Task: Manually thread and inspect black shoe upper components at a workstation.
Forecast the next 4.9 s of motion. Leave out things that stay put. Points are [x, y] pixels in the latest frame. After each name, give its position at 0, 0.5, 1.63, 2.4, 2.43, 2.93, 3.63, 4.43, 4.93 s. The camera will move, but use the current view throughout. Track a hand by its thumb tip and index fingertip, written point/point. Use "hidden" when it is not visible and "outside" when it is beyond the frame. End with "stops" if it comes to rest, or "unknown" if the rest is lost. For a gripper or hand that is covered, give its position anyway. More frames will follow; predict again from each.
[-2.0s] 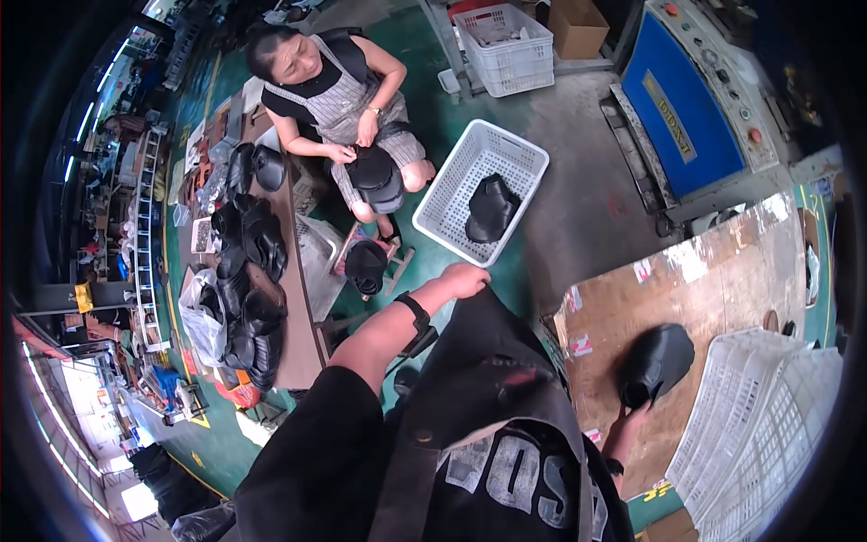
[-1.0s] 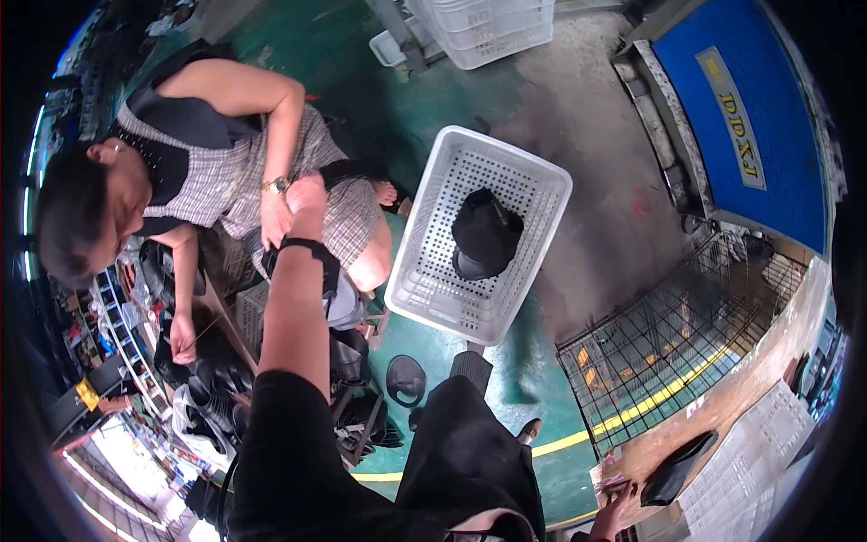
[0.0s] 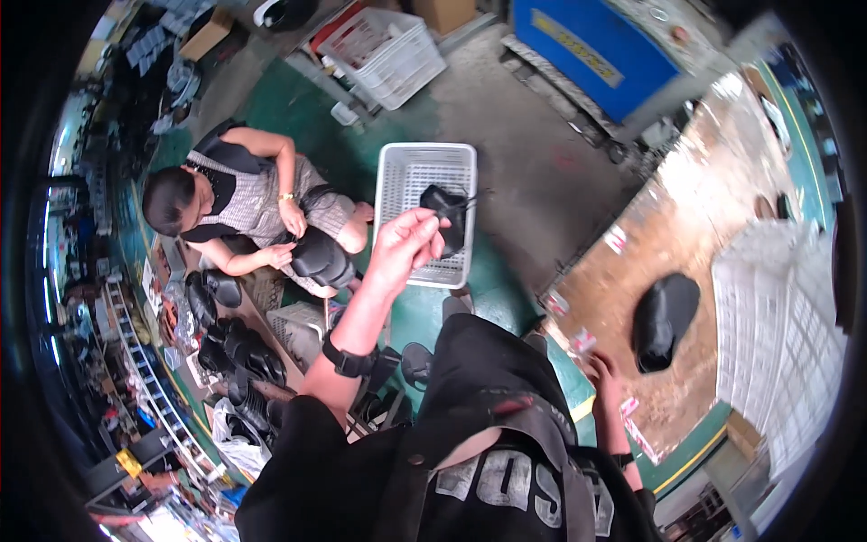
black leather shoe upper: [664, 320] [664, 320] [664, 320] [664, 320] [664, 320] [664, 320] [665, 316] [642, 308] [641, 307]
bunch of black laces: [458, 205] [653, 354] [682, 322] [676, 342] stops
single black lace: hidden hidden hidden [703, 308] [700, 304] [700, 301] [653, 329] [664, 274] [659, 269]
left hand: [431, 224]/[443, 225] [640, 397]/[636, 389] [781, 302]/[776, 298] [702, 280]/[696, 275] [697, 268]/[691, 266] [672, 294]/[683, 275] [634, 346]/[632, 340] [633, 325]/[630, 322] [628, 327]/[630, 325]
right hand: [596, 361]/[595, 351] [722, 382]/[705, 369] [698, 401]/[696, 391] [678, 402]/[668, 397] [673, 402]/[663, 397] [666, 412]/[667, 395] [632, 371]/[646, 350] [640, 333]/[641, 328] [634, 332]/[637, 323]

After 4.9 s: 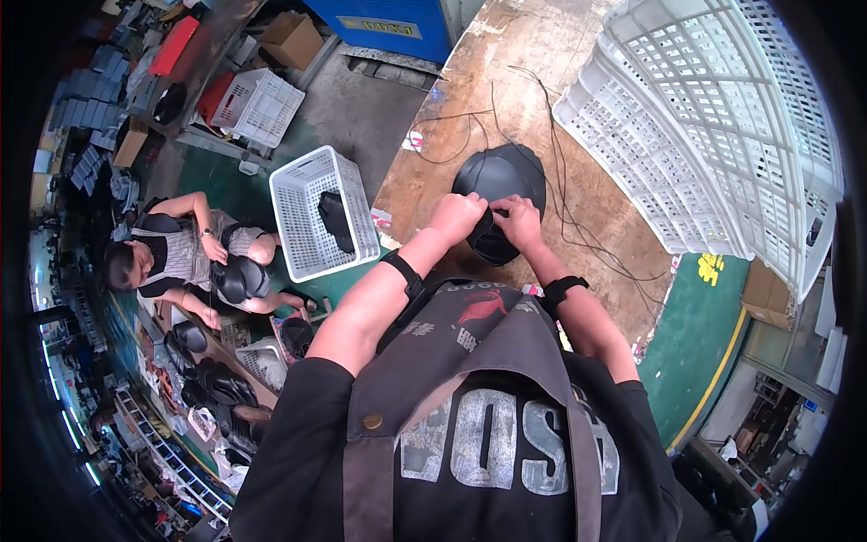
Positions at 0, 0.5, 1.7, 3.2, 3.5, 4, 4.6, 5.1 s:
black leather shoe upper: [499, 194] [500, 194] [494, 203] [491, 207] stops
single black lace: [475, 144] [478, 142] [488, 150] [517, 216] [549, 220] [462, 222] [467, 221] [442, 204]
left hand: [473, 212]/[476, 209] [483, 210]/[480, 205] [497, 212]/[493, 212] [485, 232]/[484, 209] [475, 222]/[464, 223] [454, 209]/[454, 216] [464, 217]/[469, 211] [400, 192]/[401, 190]
right hand: [492, 217]/[493, 207] [495, 215]/[496, 209] [521, 220]/[525, 228] [550, 208]/[545, 209] [669, 233]/[666, 228] [476, 221]/[473, 209] [472, 220]/[481, 211] [503, 227]/[505, 187]

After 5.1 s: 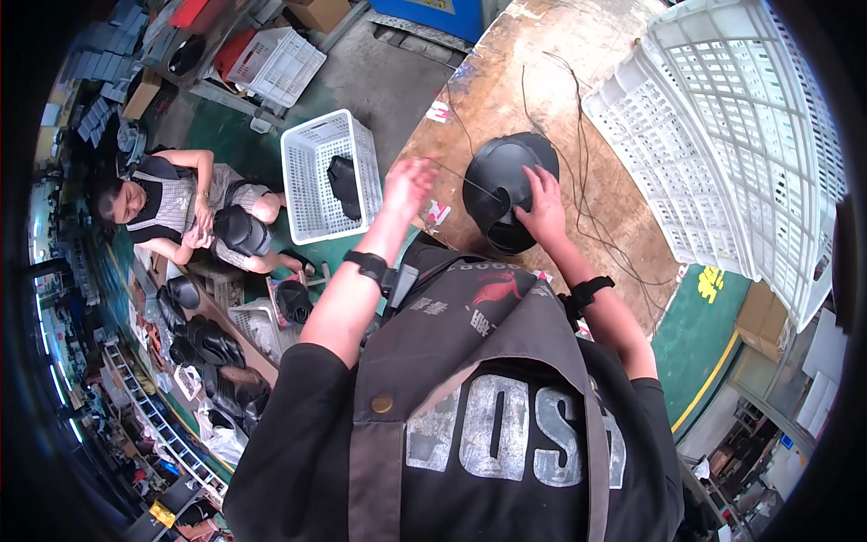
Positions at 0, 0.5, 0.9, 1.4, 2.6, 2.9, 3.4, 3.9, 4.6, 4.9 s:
single black lace: [461, 178] [473, 163] [483, 170] [483, 175] [477, 179] [477, 180] [475, 180] [475, 181] [474, 175] [471, 172]
left hand: [419, 160]/[420, 159] [457, 154]/[459, 143] [515, 200]/[521, 199] [533, 212]/[529, 209] [527, 212]/[522, 210] [522, 212]/[521, 210] [524, 212]/[520, 211] [525, 219]/[521, 218] [524, 206]/[519, 204] [523, 205]/[516, 204]
right hand: [520, 209]/[527, 168] [531, 218]/[545, 203] [544, 206]/[545, 211] [546, 204]/[544, 210] [537, 215]/[533, 208] [535, 218]/[531, 212] [534, 216]/[532, 211] [533, 218]/[530, 212] [538, 212]/[537, 208] [539, 212]/[535, 208]

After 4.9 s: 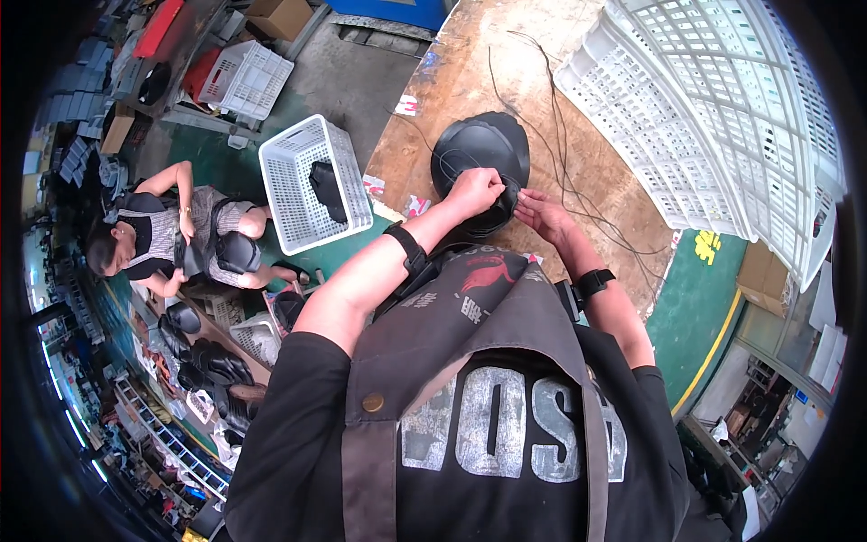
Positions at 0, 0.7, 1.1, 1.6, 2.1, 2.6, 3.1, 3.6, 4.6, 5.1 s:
single black lace: [447, 163] [446, 167] [447, 168] [447, 165] [512, 191] [437, 154] [393, 148] [433, 151] [487, 181] [504, 185]
left hand: [503, 189]/[497, 189] [504, 190]/[498, 188] [502, 192]/[497, 189] [504, 194]/[503, 182] [453, 181]/[451, 142] [408, 133]/[417, 127] [308, 116]/[294, 115] [389, 114]/[394, 112] [496, 192]/[495, 192] [500, 190]/[500, 176]
right hand: [521, 194]/[517, 191] [519, 191]/[515, 189] [511, 195]/[510, 193] [517, 189]/[514, 184] [612, 203]/[606, 197] [498, 191]/[508, 183] [508, 182]/[511, 179] [504, 186]/[513, 188] [514, 182]/[511, 189] [514, 185]/[512, 187]

